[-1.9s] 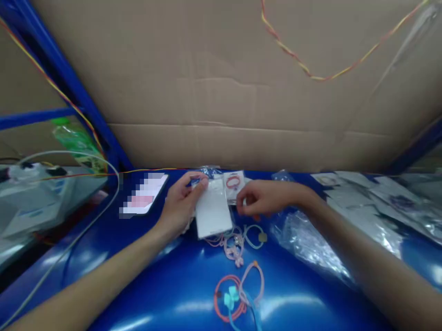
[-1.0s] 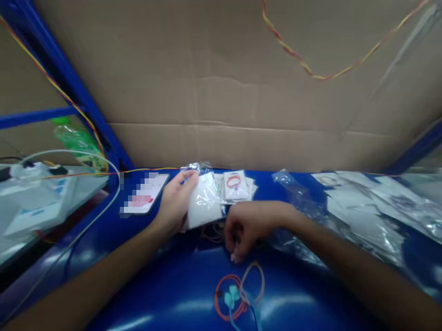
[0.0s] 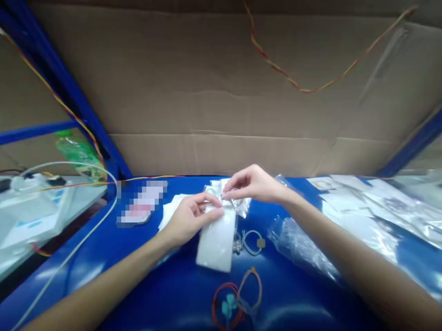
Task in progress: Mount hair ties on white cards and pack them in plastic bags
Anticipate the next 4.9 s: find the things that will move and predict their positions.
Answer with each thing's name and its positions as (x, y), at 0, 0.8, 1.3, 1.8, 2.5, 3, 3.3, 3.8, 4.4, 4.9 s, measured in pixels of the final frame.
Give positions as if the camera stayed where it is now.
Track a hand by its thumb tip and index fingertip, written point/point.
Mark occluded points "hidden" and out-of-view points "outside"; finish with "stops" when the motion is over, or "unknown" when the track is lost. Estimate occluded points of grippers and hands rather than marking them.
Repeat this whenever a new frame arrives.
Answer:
clear plastic bag with white card inside: (218, 235) (215, 242) (209, 245) (212, 238) (213, 229) (218, 224) (221, 222) (224, 223) (227, 225) (226, 228)
pale pink hair tie with charm: (230, 196) (231, 200) (231, 199) (227, 196) (225, 193) (219, 189) (215, 187) (215, 194) (215, 196) (219, 210)
right hand: (227, 200)/(225, 195) (223, 202)/(225, 199) (224, 206)/(224, 208) (221, 184)/(216, 197) (219, 210)/(217, 204) (218, 211)/(212, 193) (219, 214)/(230, 214) (219, 199)/(221, 192) (220, 193)/(227, 191) (219, 194)/(228, 192)

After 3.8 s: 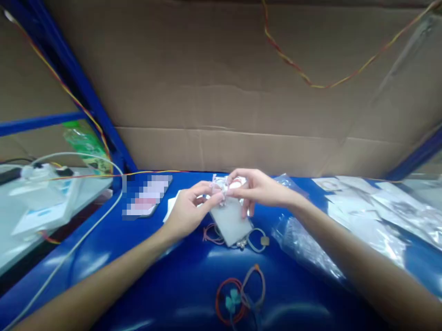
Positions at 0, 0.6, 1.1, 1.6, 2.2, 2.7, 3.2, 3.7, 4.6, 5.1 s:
clear plastic bag with white card inside: (230, 219) (233, 221) (232, 224) (226, 219) (229, 227) (225, 222) (221, 215) (225, 210) (224, 203) (224, 204)
pale pink hair tie with charm: (221, 189) (222, 192) (225, 206) (222, 206) (227, 219) (225, 216) (222, 206) (226, 201) (224, 197) (224, 197)
left hand: (223, 196)/(225, 200) (225, 200)/(229, 198) (225, 202)/(230, 212) (225, 204)/(221, 194) (225, 204)/(225, 207) (223, 202)/(218, 200) (224, 198)/(204, 178) (224, 203)/(214, 181) (215, 185)/(213, 178) (214, 183)/(214, 176)
right hand: (226, 194)/(227, 188) (227, 188)/(233, 187) (226, 190)/(234, 188) (225, 188)/(234, 186) (225, 190)/(234, 188) (225, 190)/(234, 187) (227, 188)/(232, 168) (230, 185)/(236, 167) (226, 190)/(222, 178) (227, 187)/(224, 176)

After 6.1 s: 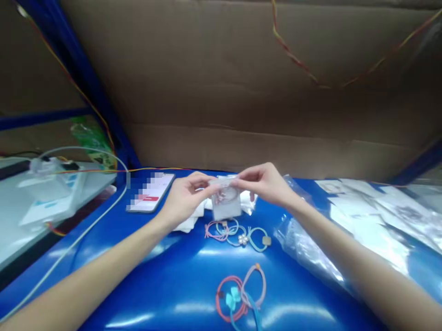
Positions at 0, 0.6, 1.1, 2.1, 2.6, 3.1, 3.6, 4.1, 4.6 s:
clear plastic bag with white card inside: (226, 200) (222, 202) (222, 202) (228, 196) (234, 175) (255, 179) (257, 180) (246, 185) (246, 185)
pale pink hair tie with charm: (226, 194) (224, 194) (223, 196) (228, 188) (236, 168) (253, 174) (257, 175) (247, 179) (246, 180)
left hand: (222, 186)/(221, 185) (218, 181)/(214, 185) (221, 184)/(214, 188) (218, 181)/(220, 182) (214, 175)/(215, 167) (224, 200)/(225, 199) (231, 223)/(228, 226) (227, 214)/(233, 204) (224, 210)/(232, 191)
right hand: (231, 185)/(231, 186) (228, 181)/(237, 188) (228, 190)/(226, 181) (237, 184)/(236, 182) (248, 164)/(247, 163) (257, 165)/(258, 166) (262, 171)/(261, 171) (253, 178)/(254, 173) (249, 177)/(253, 173)

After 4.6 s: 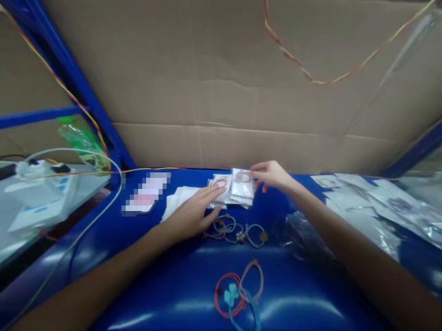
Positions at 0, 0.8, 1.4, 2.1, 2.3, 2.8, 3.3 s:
clear plastic bag: hidden (299, 227) (296, 222) (290, 196) (313, 175) (273, 183) (223, 198)
left hand: (220, 208)/(228, 189) (213, 195)/(217, 187) (210, 192)/(216, 186) (212, 192)/(216, 185) (213, 193)/(218, 186) (219, 193)/(219, 189) (207, 178)/(208, 184)
right hand: (245, 175)/(249, 170) (275, 213)/(268, 202) (286, 208)/(283, 207) (291, 156)/(301, 156) (292, 145)/(299, 145) (269, 143)/(276, 142) (233, 187)/(236, 176)

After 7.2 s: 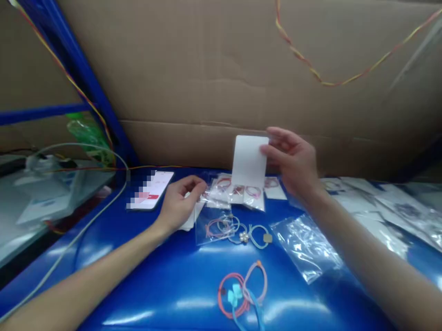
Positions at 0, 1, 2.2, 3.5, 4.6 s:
clear plastic bag: (213, 214) (228, 230) (221, 230) (220, 230) (209, 228)
white card: (249, 162) (224, 169) (229, 172) (232, 176) (230, 179)
left hand: (206, 184)/(205, 192) (224, 200)/(225, 190) (225, 195)/(227, 194) (220, 190)/(222, 187) (214, 184)/(220, 184)
right hand: (261, 148)/(265, 133) (242, 164)/(245, 154) (244, 163)/(245, 154) (242, 168)/(245, 159) (245, 178)/(237, 163)

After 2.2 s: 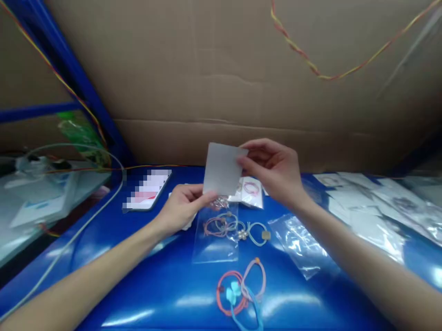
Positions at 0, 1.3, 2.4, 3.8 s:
clear plastic bag: (217, 230) (216, 229) (205, 227) (215, 224)
white card: (224, 170) (227, 174) (226, 177) (227, 181)
left hand: (220, 193)/(224, 193) (215, 188)/(218, 186) (209, 183)/(216, 183) (214, 188)/(220, 186)
right hand: (239, 161)/(240, 151) (236, 166)/(240, 156) (240, 176)/(232, 161) (245, 178)/(230, 163)

